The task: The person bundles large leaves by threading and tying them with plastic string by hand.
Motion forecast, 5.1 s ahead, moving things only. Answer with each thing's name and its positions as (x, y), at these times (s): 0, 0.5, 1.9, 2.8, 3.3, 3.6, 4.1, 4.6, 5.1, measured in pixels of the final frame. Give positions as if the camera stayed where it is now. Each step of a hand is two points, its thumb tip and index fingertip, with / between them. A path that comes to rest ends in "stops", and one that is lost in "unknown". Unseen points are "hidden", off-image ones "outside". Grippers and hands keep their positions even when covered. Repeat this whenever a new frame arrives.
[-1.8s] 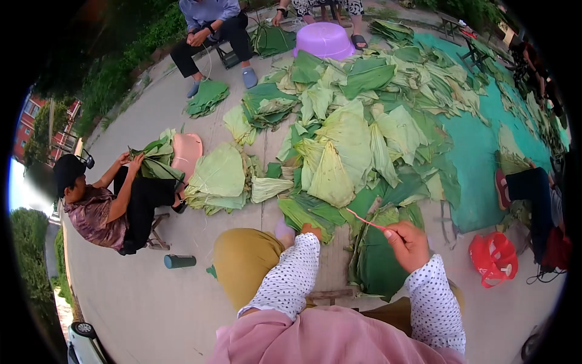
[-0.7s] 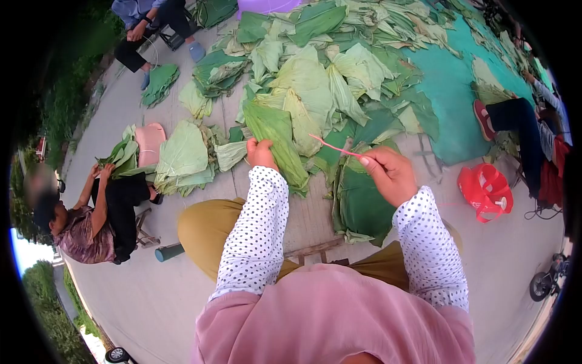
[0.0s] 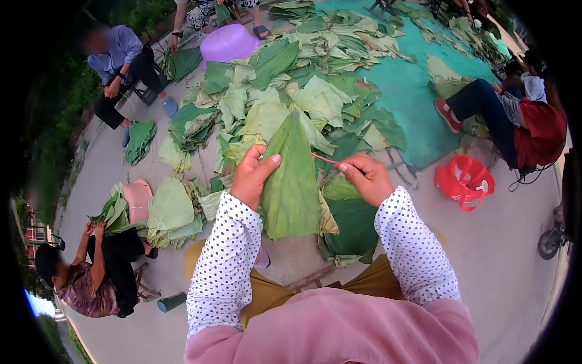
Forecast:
pink threading needle with string: (326, 160) (310, 175) (286, 173) (300, 193) (312, 191) (304, 169) (306, 174) (299, 182) (296, 186)
folded green leaf with yellowish underside: (291, 182) (298, 176) (274, 188) (298, 197) (322, 206) (333, 193) (328, 199) (342, 218) (342, 218)
left hand: (276, 158)/(273, 154) (285, 171)/(276, 148) (252, 169)/(250, 156) (267, 193)/(262, 186) (279, 191)/(275, 183) (323, 198)/(329, 175) (311, 196)/(318, 169) (298, 206)/(305, 183) (265, 218)/(259, 215)
right hand: (342, 169)/(341, 169) (335, 181)/(334, 180) (313, 180)/(314, 179) (323, 202)/(326, 203) (329, 200)/(331, 202) (332, 186)/(332, 167) (351, 189)/(347, 175) (331, 206)/(326, 190) (326, 196)/(324, 192)

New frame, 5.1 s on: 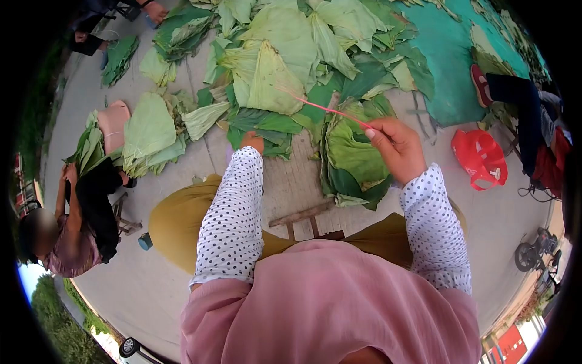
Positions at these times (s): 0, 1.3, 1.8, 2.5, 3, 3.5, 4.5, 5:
pink threading needle with string: (327, 109) (359, 105) (347, 89) (333, 105) (352, 127) (344, 113) (352, 129) (312, 119)
folded green leaf: (266, 123) (310, 96) (325, 88) (302, 133) (340, 150) (362, 136) (377, 154) (364, 166)
left hand: (261, 139)/(254, 134) (265, 50)/(268, 48) (274, 30)/(281, 31) (309, 95)/(301, 78) (328, 124)/(335, 103) (357, 126)/(352, 111) (314, 119)/(313, 107) (200, 87)/(197, 82)
right hand: (370, 134)/(367, 127) (401, 138)/(400, 139) (394, 124)/(395, 130) (373, 129)/(378, 138) (368, 164)/(377, 107) (380, 142)/(381, 122) (416, 161)/(404, 148) (360, 139)/(358, 139)

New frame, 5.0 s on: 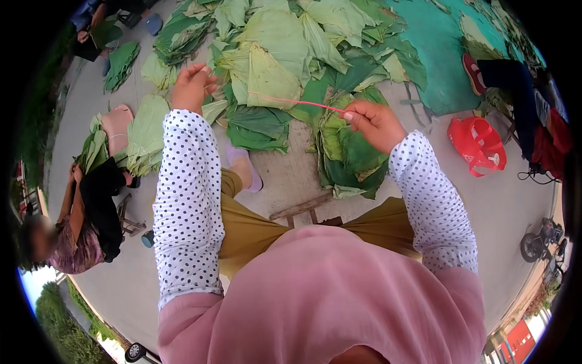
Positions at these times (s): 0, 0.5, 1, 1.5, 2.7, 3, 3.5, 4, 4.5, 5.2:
pink threading needle with string: (303, 102) (293, 109) (313, 105) (301, 119) (326, 78) (327, 66) (333, 69) (326, 72) (331, 90) (328, 97)
folded dark green leaf: (259, 121) (259, 121) (275, 119) (267, 123) (281, 69) (278, 76) (297, 74) (357, 118) (362, 128) (375, 143)
left hand: (204, 81)/(202, 77) (238, 120)/(231, 114) (249, 109)/(251, 98) (232, 133)/(227, 130) (249, 54)/(250, 49) (254, 32)/(257, 31) (276, 39)/(280, 33) (357, 98)/(362, 88) (354, 84)/(359, 96) (355, 96)/(359, 107)
right hand: (349, 119)/(348, 120) (342, 119)/(342, 118) (362, 116)/(362, 117) (355, 128)/(356, 127) (376, 107)/(372, 102) (375, 98)/(370, 92) (374, 97)/(369, 93) (367, 104)/(368, 85) (389, 117)/(384, 108) (412, 142)/(415, 134)

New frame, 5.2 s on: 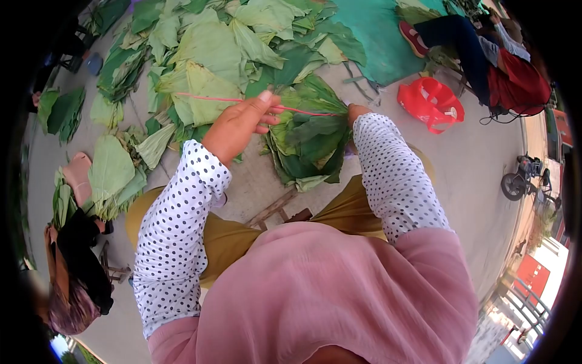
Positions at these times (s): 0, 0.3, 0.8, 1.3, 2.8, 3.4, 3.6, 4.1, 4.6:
pink threading needle with string: (241, 100) (239, 102) (228, 104) (218, 106) (222, 95) (244, 69) (241, 69) (210, 63) (199, 104)
folded dark green leaf: (314, 130) (313, 129) (306, 129) (299, 137) (299, 137) (299, 137) (299, 137) hidden hidden
folded yellow-green leaf: (209, 94) (209, 94) (209, 94) (209, 94) (209, 85) (198, 96) (212, 100) (206, 92) (267, 134)
right hand: (352, 119)/(353, 110) (351, 114)/(350, 105) (323, 146)/(314, 143) (317, 156)/(308, 150) (275, 97)/(268, 91) (295, 89)/(293, 87) (291, 91)/(289, 89) (264, 82)/(262, 73) (259, 118)/(253, 96)

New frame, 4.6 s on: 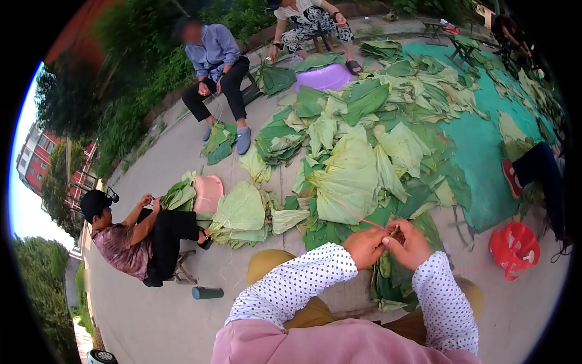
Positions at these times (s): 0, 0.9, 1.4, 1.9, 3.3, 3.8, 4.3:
pink threading needle with string: (364, 219) (372, 225) (370, 225) (379, 232) (378, 214) (389, 208) (388, 206)
folded yellow-green leaf: (391, 250) (382, 261) (399, 269) (404, 269) stops
folded green leaf with pale underside: (343, 191) (343, 191) (343, 191) (343, 191) (353, 190) (358, 212) (362, 208)
left hand: (385, 246)/(388, 234) (381, 231)/(381, 234) (381, 233)/(382, 236) (387, 239)/(387, 242) (332, 182)/(331, 177) (353, 187)/(357, 183) (360, 187)/(360, 180)
right hand: (391, 240)/(392, 227) (409, 254)/(402, 249) (425, 264)/(419, 259) (406, 262)/(403, 250) (405, 229)/(406, 229) (413, 228)/(415, 228) (413, 226)/(413, 227)

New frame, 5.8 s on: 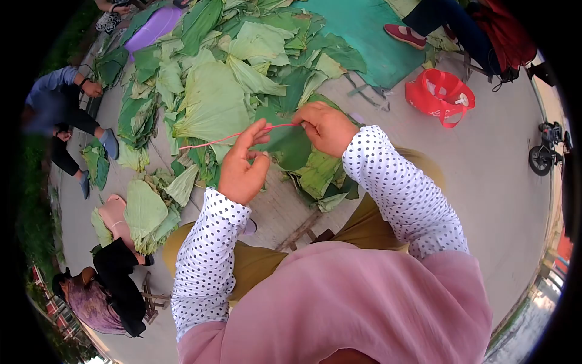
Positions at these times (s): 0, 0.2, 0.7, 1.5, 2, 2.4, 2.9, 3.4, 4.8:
pink threading needle with string: (236, 136) (241, 140) (223, 155) (229, 171) (230, 175) (228, 176) (231, 138) (229, 138) (217, 156)
folded green leaf with pale underside: (289, 146) (302, 150) (317, 159) stops
large pale green leaf: (214, 102) (214, 102) (214, 102) (214, 102) (205, 107) (197, 106) (167, 147) (193, 192) (242, 205)
left hand: (261, 157)/(264, 121) (263, 161)/(265, 128) (260, 183)/(265, 151) (198, 146)/(189, 142) (198, 143)/(191, 139) (194, 131)/(188, 138) (159, 126)/(154, 117) (183, 141)/(176, 128) (246, 184)/(242, 162)
right hand: (309, 126)/(296, 118) (333, 131)/(323, 126) (274, 160)/(271, 154) (262, 160)/(264, 157) (267, 164)/(270, 162) (261, 163)/(263, 160) (280, 146)/(292, 148) (277, 141)/(294, 145) (267, 169)/(274, 171)

